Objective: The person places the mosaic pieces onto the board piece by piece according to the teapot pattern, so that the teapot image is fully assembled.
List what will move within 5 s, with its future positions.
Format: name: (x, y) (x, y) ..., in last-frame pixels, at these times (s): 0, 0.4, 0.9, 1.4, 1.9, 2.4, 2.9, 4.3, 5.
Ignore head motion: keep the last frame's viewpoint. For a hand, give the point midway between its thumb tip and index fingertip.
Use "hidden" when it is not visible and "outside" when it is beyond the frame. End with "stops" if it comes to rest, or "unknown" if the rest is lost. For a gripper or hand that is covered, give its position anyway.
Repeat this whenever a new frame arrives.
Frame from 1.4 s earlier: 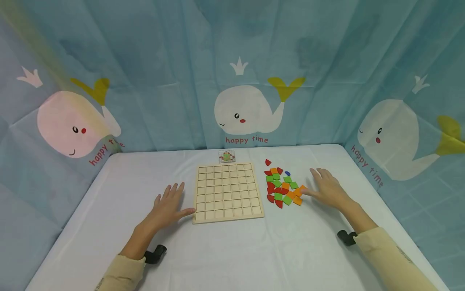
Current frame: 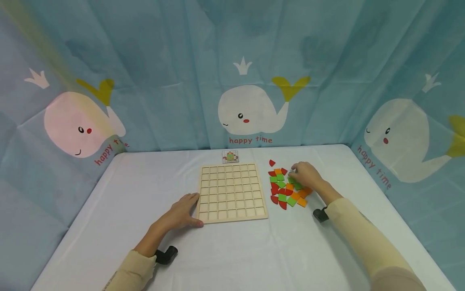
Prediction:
blue semicircle mosaic piece: (291, 173) (291, 172) (289, 171) (276, 162) (252, 165) (236, 166) (228, 169) stops
right hand: (287, 174) (287, 175) (285, 173) (268, 167) (247, 167) (230, 169) (223, 170) (262, 167) (273, 172)

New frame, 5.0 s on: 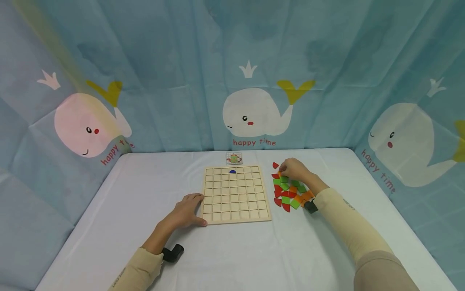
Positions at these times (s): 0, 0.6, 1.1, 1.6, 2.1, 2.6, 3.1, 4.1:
red quarter-circle mosaic piece: (275, 165) (275, 165) (275, 164) (274, 166) (274, 167) (269, 166) (256, 165) (232, 169)
right hand: (276, 174) (275, 173) (270, 167) (270, 169) (270, 170) (265, 167) (250, 168) (226, 172)

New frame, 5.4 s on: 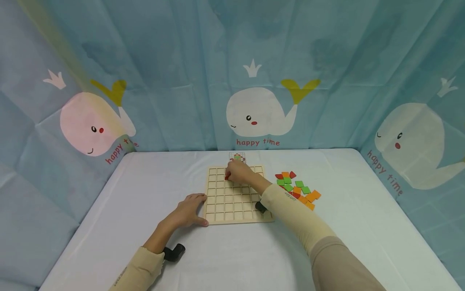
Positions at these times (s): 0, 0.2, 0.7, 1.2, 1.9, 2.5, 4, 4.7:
right hand: (223, 178) (223, 178) (226, 174) (249, 170) (276, 171) (280, 173) stops

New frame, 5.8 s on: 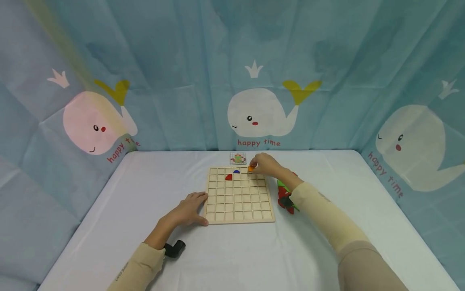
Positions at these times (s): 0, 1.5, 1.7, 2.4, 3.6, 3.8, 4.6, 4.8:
orange square mosaic piece: (251, 169) (236, 176) stops
right hand: (246, 171) (230, 178) (230, 178) (243, 169) (290, 178) stops

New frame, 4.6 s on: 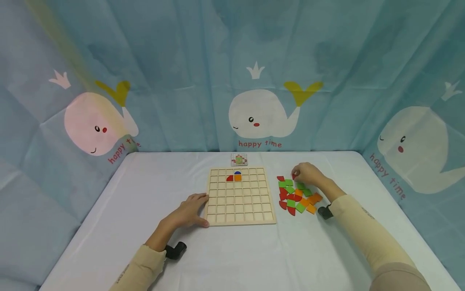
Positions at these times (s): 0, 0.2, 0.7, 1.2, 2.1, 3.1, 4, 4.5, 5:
red quarter-circle mosaic piece: (295, 175) (295, 176) (295, 176) (295, 175) (287, 172) (265, 170) (249, 173) (245, 176) (244, 176)
right hand: (290, 179) (290, 179) (289, 179) (290, 179) (281, 175) (260, 172) (242, 177) (239, 179) (239, 178)

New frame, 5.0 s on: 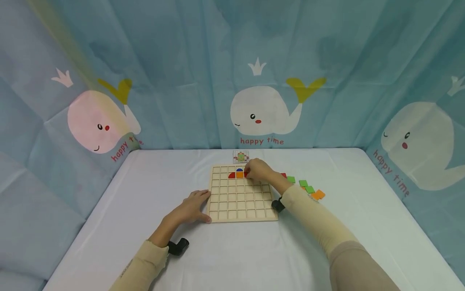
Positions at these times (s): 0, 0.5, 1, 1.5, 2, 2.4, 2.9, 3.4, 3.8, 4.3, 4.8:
right hand: (241, 176) (240, 176) (248, 171) (264, 170) (280, 176) (285, 179) stops

